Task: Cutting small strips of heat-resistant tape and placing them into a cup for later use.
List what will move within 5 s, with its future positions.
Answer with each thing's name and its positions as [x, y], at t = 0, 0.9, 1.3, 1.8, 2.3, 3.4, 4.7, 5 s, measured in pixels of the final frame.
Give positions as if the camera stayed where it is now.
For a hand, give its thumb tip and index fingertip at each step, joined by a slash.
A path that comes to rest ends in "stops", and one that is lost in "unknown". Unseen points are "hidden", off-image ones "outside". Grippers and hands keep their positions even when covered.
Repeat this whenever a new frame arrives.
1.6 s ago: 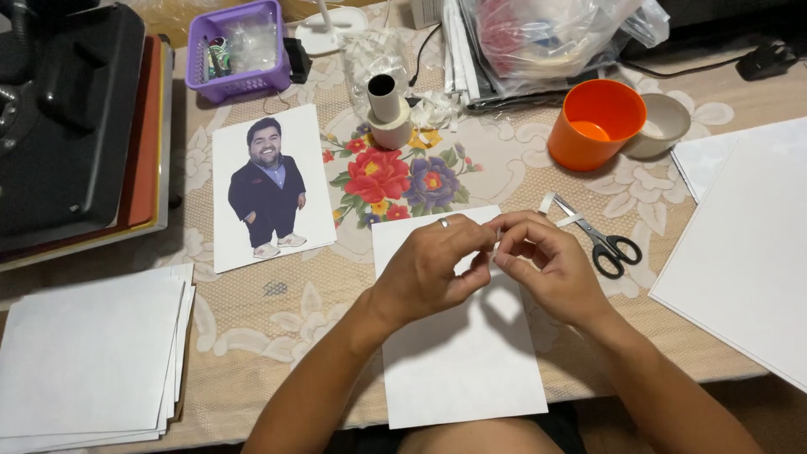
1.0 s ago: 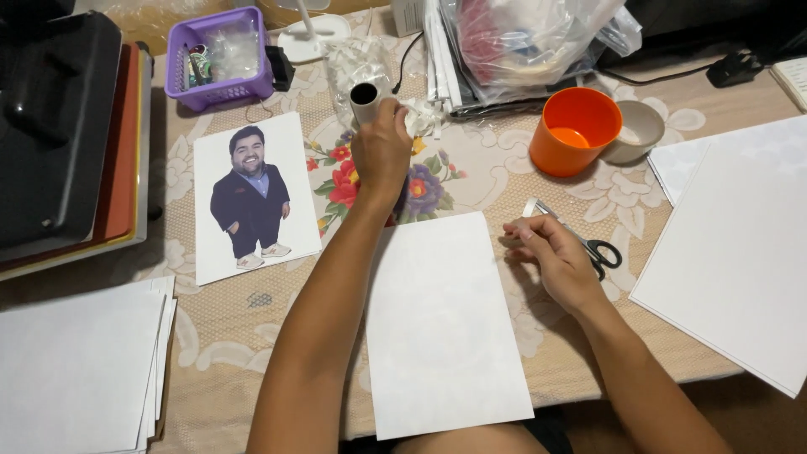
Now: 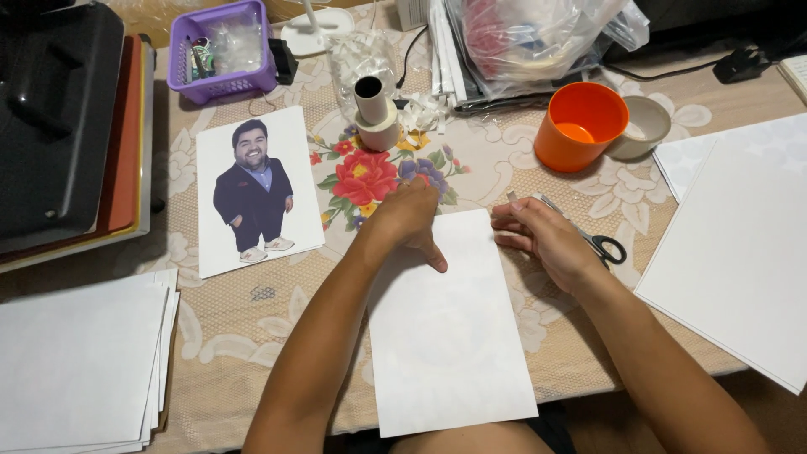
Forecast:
small white tape strip: [512, 197] [491, 163] [479, 193] [478, 198] [477, 193] hidden hidden hidden
small white tape strip: [532, 205] [532, 205] [532, 205] [532, 205] [532, 205] [532, 205] [507, 202] [503, 219]
left hand: [443, 274]/[429, 214] [453, 227]/[450, 203] [455, 227]/[456, 207] [455, 229]/[459, 208] [453, 229]/[453, 209] [433, 222]/[425, 209] [489, 217]/[494, 211] [498, 242]/[501, 219]
right hand: [516, 205]/[500, 213] [507, 162]/[500, 151] [487, 186]/[474, 192] [490, 197]/[474, 205] [481, 172]/[461, 180] [478, 207]/[467, 183] [504, 202]/[511, 208] [497, 214]/[501, 232]

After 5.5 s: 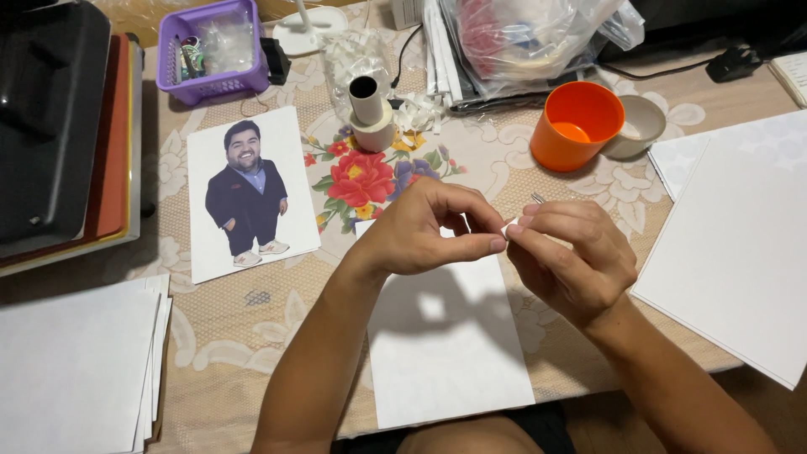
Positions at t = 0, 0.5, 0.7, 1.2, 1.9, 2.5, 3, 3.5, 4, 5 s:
small white tape strip: [509, 227] [507, 226] [507, 225] [498, 227] [495, 231] [491, 229] [538, 224] [540, 258] [536, 257] [512, 219]
left hand: [503, 249]/[506, 236] [493, 236]/[501, 230] [492, 233]/[498, 228] [489, 232]/[493, 230] [488, 236]/[491, 236] [492, 231]/[486, 233] [418, 147]/[423, 148] [401, 200]/[400, 197] [402, 278]/[384, 228] [377, 234]/[371, 200]
right hand: [507, 219]/[509, 234] [508, 225]/[508, 235] [508, 227]/[504, 236] [490, 235]/[500, 217] [493, 236]/[503, 230] [489, 234]/[497, 229] [558, 217]/[549, 222] [549, 247]/[515, 265] [545, 247]/[509, 268] [520, 203]/[490, 209]

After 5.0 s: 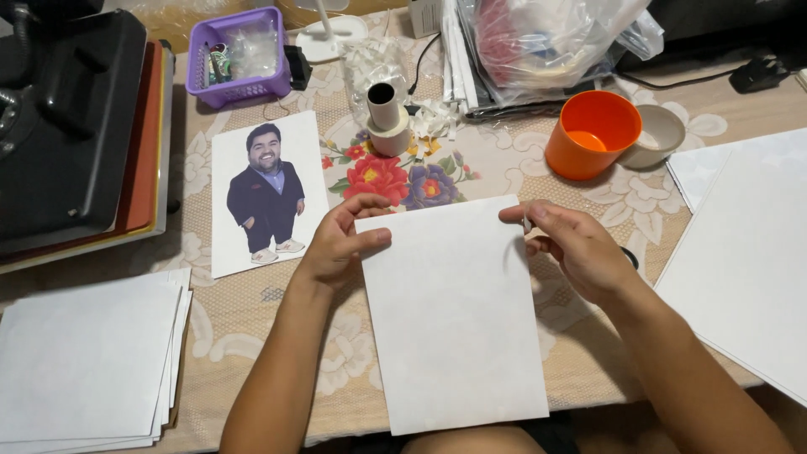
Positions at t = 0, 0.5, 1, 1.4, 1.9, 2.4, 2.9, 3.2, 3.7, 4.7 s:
white paper sheet: [454, 313] [451, 320] [445, 319] [446, 324] [444, 323] [446, 325] [447, 326] [450, 327] [431, 213] [49, 378]
small white tape strip: [526, 223] [439, 192] [417, 207] [416, 206] [414, 204] hidden hidden hidden hidden hidden
left hand: [392, 234]/[387, 200] [407, 225]/[408, 220] [399, 221]/[400, 228] [400, 221]/[398, 231] [403, 222]/[399, 230] [406, 222]/[405, 230] [406, 225]/[405, 231] [406, 226]/[404, 230] [267, 270]/[347, 229] [31, 417]/[25, 425]
right hand: [534, 207]/[505, 213] [451, 182]/[448, 159] [412, 200]/[404, 196] [413, 202]/[398, 200] [415, 192]/[400, 186] [418, 232]/[403, 205] [419, 230]/[399, 210] [419, 241]/[406, 218] [499, 106]/[486, 85] [563, 229]/[557, 214]

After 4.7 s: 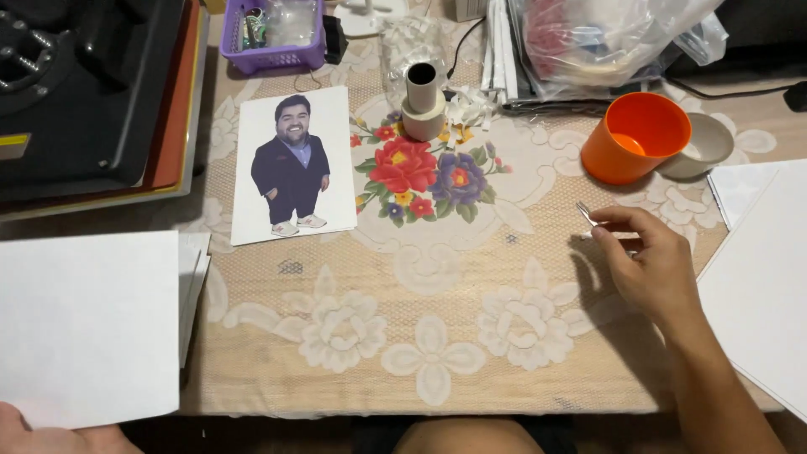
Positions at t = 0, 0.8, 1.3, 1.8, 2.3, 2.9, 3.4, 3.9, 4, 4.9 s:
white paper sheet: [73, 328] [104, 323] [111, 322] stops
small white tape strip: [589, 230] [579, 224] [539, 206] [553, 186] stops
slim white label roll with black core: [421, 84] [421, 84] [421, 84] [421, 84] [423, 88] [513, 244] [496, 247] [481, 241] [478, 241] [470, 279]
left hand: [53, 365]/[46, 372] [61, 362]/[0, 398] [359, 268]/[346, 249] [446, 298]/[444, 271] [418, 111]/[416, 94] [490, 261]/[495, 253] [498, 278]/[498, 253] [480, 253]/[498, 243] [474, 245]/[491, 242] [483, 265]/[486, 253]
right hand: [597, 232]/[592, 217] [592, 236]/[583, 218] [555, 216]/[564, 182] [562, 201]/[553, 175] [531, 318]/[531, 291] [491, 268]/[504, 212] [493, 259]/[512, 219] [483, 266]/[505, 222] [489, 271]/[506, 220] [519, 237]/[535, 201]

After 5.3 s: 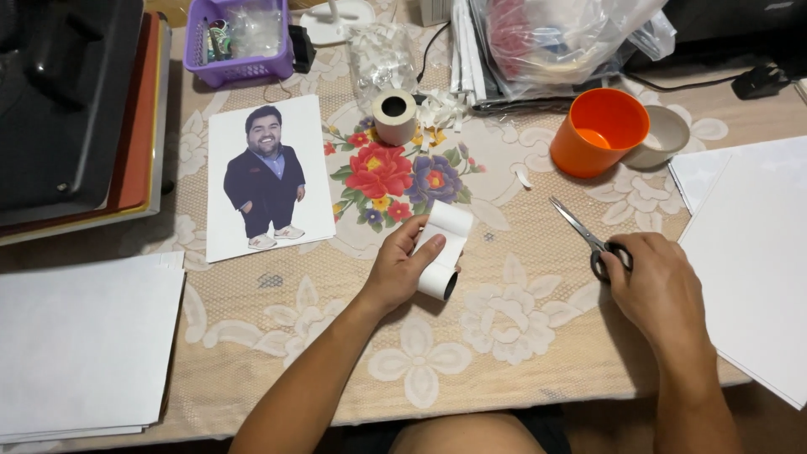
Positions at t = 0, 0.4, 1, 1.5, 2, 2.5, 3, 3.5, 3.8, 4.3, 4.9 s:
black-handled scissors: [595, 245] [599, 267] [568, 310] [491, 301] [487, 296] [488, 297] [488, 302] [489, 305] [487, 306] [491, 265] [538, 233]
slim white label roll with black core: [439, 267] [435, 269] [435, 271] [439, 294] [437, 295] [437, 296] [437, 298] [435, 301] [435, 302] [447, 308] [459, 296]
left hand: [442, 240]/[447, 220] [439, 239]/[439, 238] [437, 245]/[439, 244] [453, 268]/[451, 273] [454, 270]/[451, 274] [454, 270]/[452, 274] [453, 273]/[451, 277] [451, 273]/[449, 277] [448, 274]/[447, 278] [466, 287]/[466, 289] [467, 289]/[468, 291]
right hand: [609, 258]/[613, 244] [611, 289]/[619, 253] [564, 339]/[555, 298] [507, 335]/[484, 313] [509, 329]/[487, 310] [506, 328]/[489, 310] [503, 337]/[492, 317] [504, 339]/[497, 317] [502, 341]/[496, 318] [467, 311]/[475, 274] [509, 265]/[537, 241]

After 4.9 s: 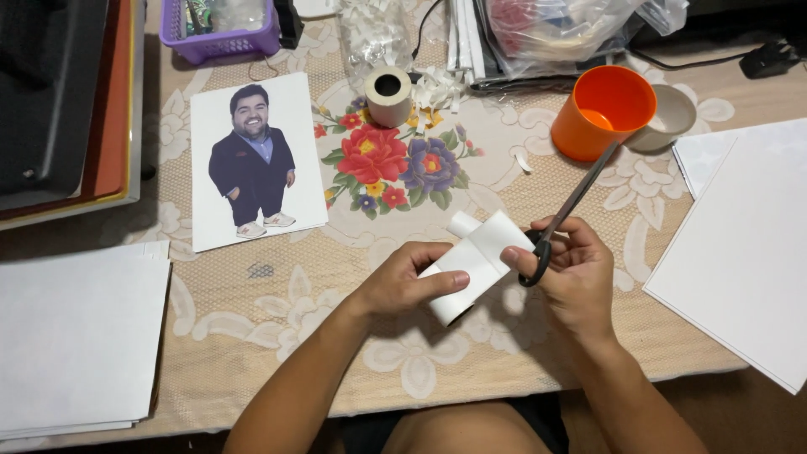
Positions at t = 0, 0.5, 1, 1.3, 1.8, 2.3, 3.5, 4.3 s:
black-handled scissors: [551, 228] [542, 280] [516, 309] [509, 303] [509, 302] [508, 302] [504, 303] [539, 241]
slim white label roll with black core: [456, 288] [443, 267] [447, 289] [442, 288] [442, 287] [441, 288] [437, 287] [454, 291]
left hand: [465, 279]/[466, 281] [445, 245]/[450, 245] [459, 267]/[459, 269] [455, 264]/[456, 268] [453, 265]/[454, 268] [452, 265]/[453, 269] [450, 270]/[449, 272] [465, 296]/[463, 289]
right hand: [508, 253]/[538, 228] [522, 302]/[520, 277] [508, 338]/[496, 314] [503, 331]/[491, 309] [504, 328]/[490, 309] [502, 330]/[491, 309] [495, 329]/[493, 308] [501, 268]/[525, 241]

